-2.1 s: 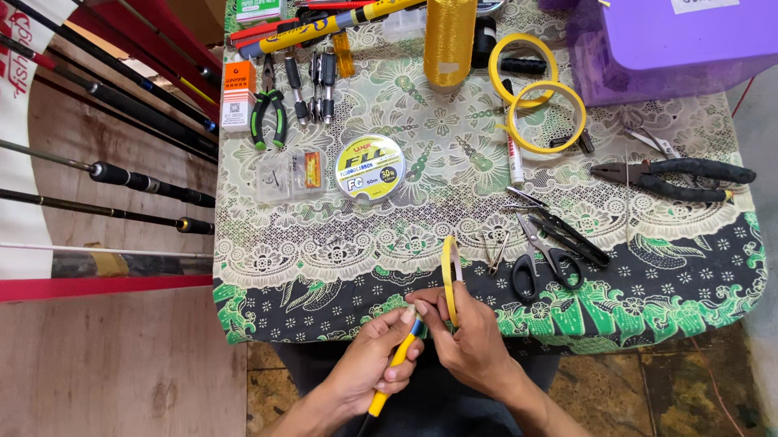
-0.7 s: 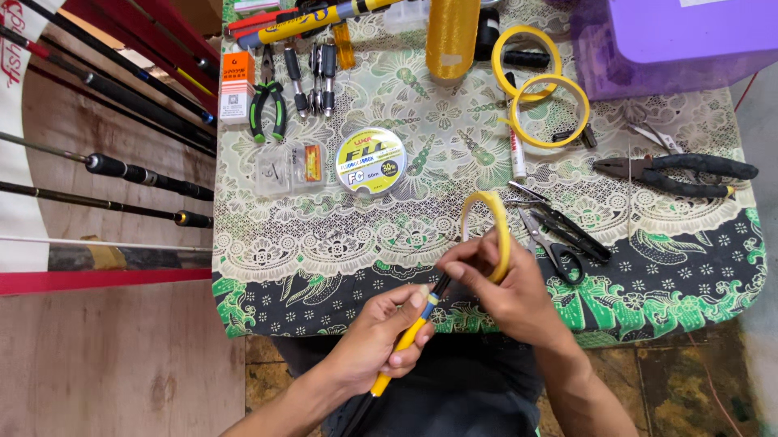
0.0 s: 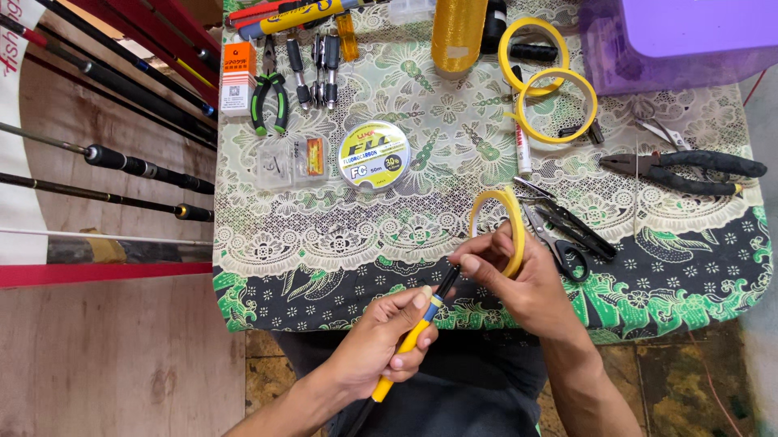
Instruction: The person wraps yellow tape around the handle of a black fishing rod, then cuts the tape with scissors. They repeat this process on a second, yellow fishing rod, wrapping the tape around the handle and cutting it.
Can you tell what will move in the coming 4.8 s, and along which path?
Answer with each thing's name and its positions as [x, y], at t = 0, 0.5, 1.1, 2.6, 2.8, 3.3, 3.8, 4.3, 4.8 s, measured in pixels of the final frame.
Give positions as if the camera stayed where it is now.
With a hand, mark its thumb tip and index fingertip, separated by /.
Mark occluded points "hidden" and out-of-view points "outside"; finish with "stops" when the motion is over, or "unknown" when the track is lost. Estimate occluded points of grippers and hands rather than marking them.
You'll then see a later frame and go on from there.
yellow tape roll: [496, 233] [491, 238] [501, 244] [510, 233] [514, 233] [512, 233] [494, 251] [493, 251] [501, 246]
left hand: [428, 304]/[441, 307] [425, 310]/[445, 301] [428, 313]/[452, 325] [426, 324]/[440, 333] [426, 325]/[442, 335] [423, 324]/[443, 309] [437, 303]/[449, 307] [440, 302]/[455, 304] [439, 294]/[457, 299]
right hand: [466, 268]/[507, 264] [465, 271]/[482, 270] [470, 280]/[515, 281] [478, 256]/[510, 263] [480, 254]/[502, 258] [478, 257]/[499, 260] [457, 286]/[497, 291] [455, 289]/[479, 288] [468, 278]/[495, 286]

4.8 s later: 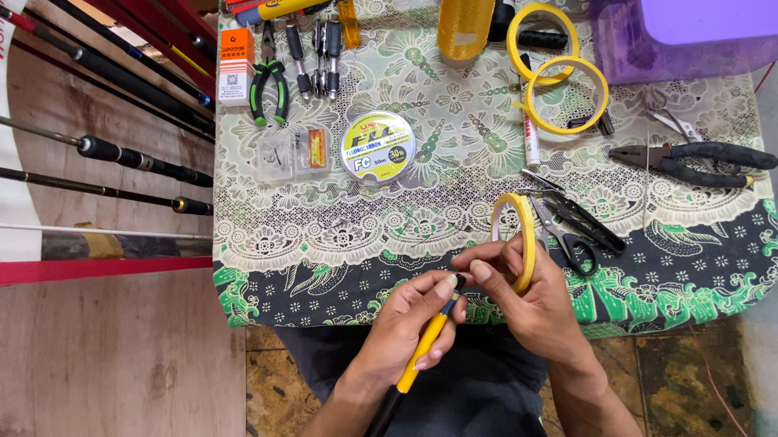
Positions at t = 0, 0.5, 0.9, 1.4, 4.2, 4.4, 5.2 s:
yellow and black telescopic fishing rod: [423, 348] [416, 346] [420, 344] [419, 345] [386, 323] [391, 328] [390, 329]
yellow tape roll: [513, 240] [529, 235] [506, 237] [518, 210] [503, 212] [503, 212] [511, 188]
left hand: [449, 289]/[467, 294] [447, 290]/[473, 271] [454, 289]/[472, 253] [457, 310]/[461, 251] [400, 263]/[419, 268] [403, 266]/[422, 270] [417, 258]/[426, 251]
right hand: [478, 273]/[506, 281] [525, 256]/[493, 267] [470, 270]/[510, 279] [474, 238]/[520, 244] [510, 409]/[522, 409] [423, 393]/[401, 372] [518, 215]/[520, 178]

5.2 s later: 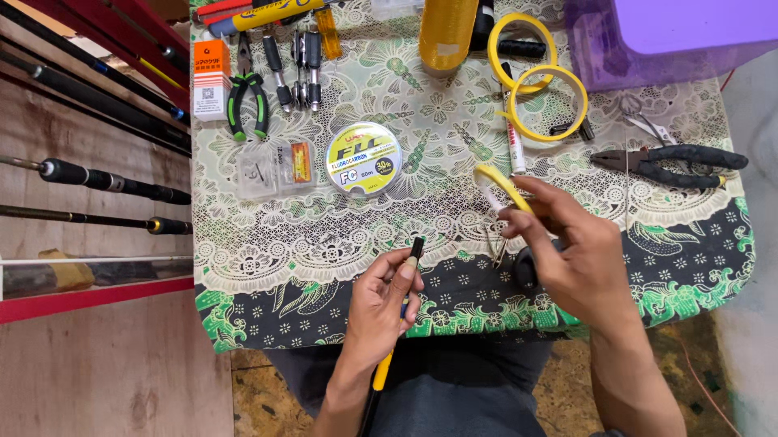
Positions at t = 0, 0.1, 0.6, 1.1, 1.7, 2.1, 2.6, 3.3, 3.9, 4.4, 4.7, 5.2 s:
yellow and black telescopic fishing rod: [389, 346] [389, 347] [394, 329] [406, 331] [407, 343] [407, 345] [408, 345] [410, 348] [400, 338] [385, 396] stops
yellow tape roll: [504, 198] [506, 208] [464, 266] [483, 294] [486, 304] [488, 304] [490, 303] [491, 304] [483, 282] [476, 287] [475, 288] [471, 292]
left hand: [412, 271]/[420, 263] [415, 276]/[421, 263] [423, 291]/[425, 272] [432, 320]/[419, 282] [435, 330]/[428, 296] [434, 330]/[429, 297] [436, 329]/[429, 295] [441, 329]/[430, 294] [424, 336]/[413, 299] [406, 344]/[416, 306] [416, 345]/[417, 310] [409, 336]/[423, 313]
right hand: [514, 226]/[514, 189] [526, 226]/[520, 187] [481, 268]/[472, 263] [458, 302]/[465, 311] [451, 312]/[460, 319] [450, 311]/[456, 318] [452, 310]/[462, 320] [456, 308]/[456, 311] [463, 309]/[470, 319] [455, 314]/[466, 328] [453, 315]/[464, 329] [450, 319]/[467, 338]

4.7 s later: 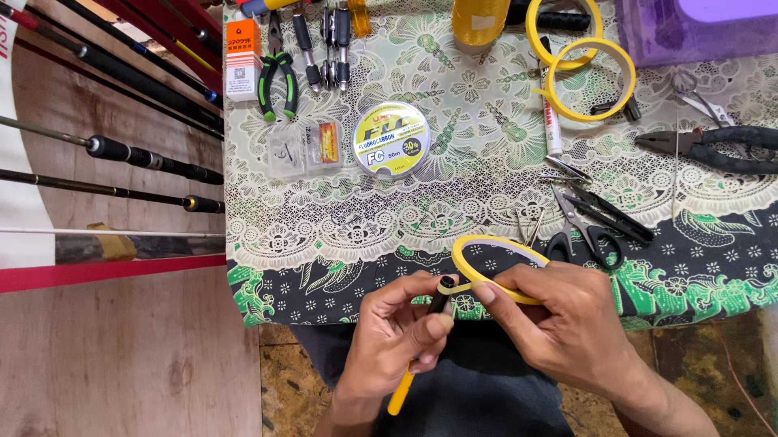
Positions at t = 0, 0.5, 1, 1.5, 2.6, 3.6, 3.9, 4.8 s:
yellow and black telescopic fishing rod: [408, 374] [411, 372] [422, 365] [426, 363] [413, 343] [419, 343] [422, 343] [416, 341]
yellow tape roll: [504, 269] [500, 274] [507, 273] [512, 271] [469, 271] [467, 276] [450, 262] [468, 271]
black thread snip scissors: [613, 215] [613, 215] [613, 215] [613, 215] [611, 212] [486, 253] [517, 241] [595, 210]
left hand: [442, 325]/[443, 289] [435, 315]/[449, 293] [456, 303]/[454, 293] [466, 282]/[462, 286] [455, 267]/[452, 276] [478, 287]/[465, 300] [478, 288]/[469, 300] [470, 280]/[469, 279]
right hand: [481, 296]/[492, 311] [477, 299]/[494, 320] [482, 294]/[498, 316] [497, 296]/[497, 306] [596, 225]/[604, 196] [477, 270]/[537, 259] [476, 266]/[525, 264] [545, 253]/[544, 224]

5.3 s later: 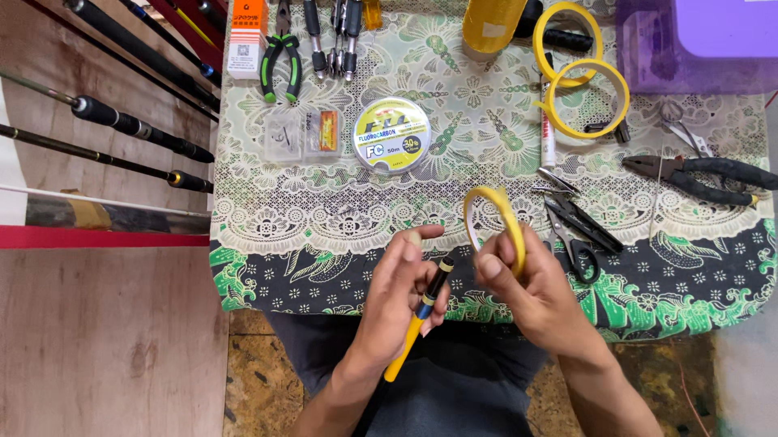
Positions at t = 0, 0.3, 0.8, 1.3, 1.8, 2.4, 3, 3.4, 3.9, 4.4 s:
yellow and black telescopic fishing rod: [408, 340] [414, 346] [418, 356] [418, 352] [417, 353] [429, 352] [434, 353] [430, 352] [400, 362] [393, 360]
yellow tape roll: [494, 232] [473, 231] [475, 248] [464, 261] [463, 261] [484, 255] [496, 261] [493, 260] [468, 290] [465, 283]
left hand: [418, 254]/[449, 242] [418, 267]/[449, 243] [439, 363]/[434, 341] [436, 361]/[420, 344] [434, 364]/[424, 345] [451, 340]/[463, 311] [450, 334]/[474, 317] [447, 332]/[469, 309] [427, 326]/[442, 321] [425, 319]/[437, 312]
right hand: [482, 270]/[505, 276] [456, 279]/[499, 264] [462, 303]/[492, 284] [453, 317]/[449, 289] [452, 319]/[450, 293] [472, 315]/[465, 298] [483, 321]/[473, 311] [479, 318]/[473, 295] [451, 319]/[474, 332] [447, 309]/[460, 319]

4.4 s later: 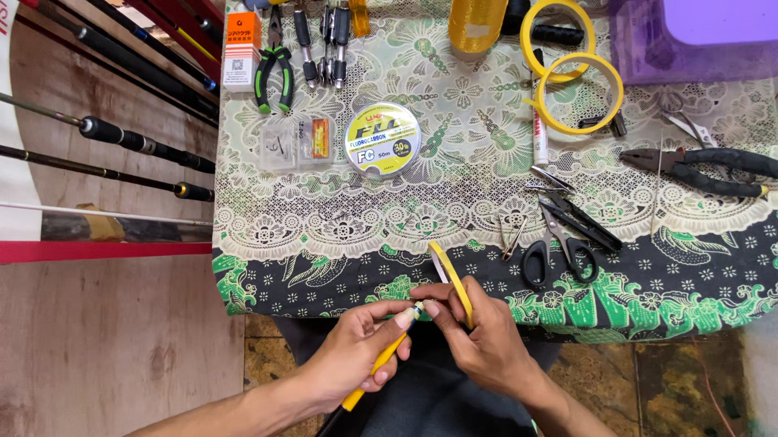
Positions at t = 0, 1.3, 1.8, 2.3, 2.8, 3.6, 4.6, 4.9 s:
yellow and black telescopic fishing rod: [381, 362] [432, 358] [436, 364] [436, 354] [408, 347] [399, 335] [407, 342] [406, 347]
yellow tape roll: [451, 284] [694, 124] [712, 109] [731, 93] [513, 224] [480, 248] [487, 242] [489, 238]
left hand: [411, 321]/[427, 313] [416, 374]/[441, 353] [422, 378]/[450, 343] [427, 377]/[455, 335] [426, 345]/[442, 298] [424, 331]/[440, 287] [410, 358]/[423, 320] [404, 371]/[416, 328]
right hand: [433, 311]/[446, 321] [693, 133]/[700, 135] unknown

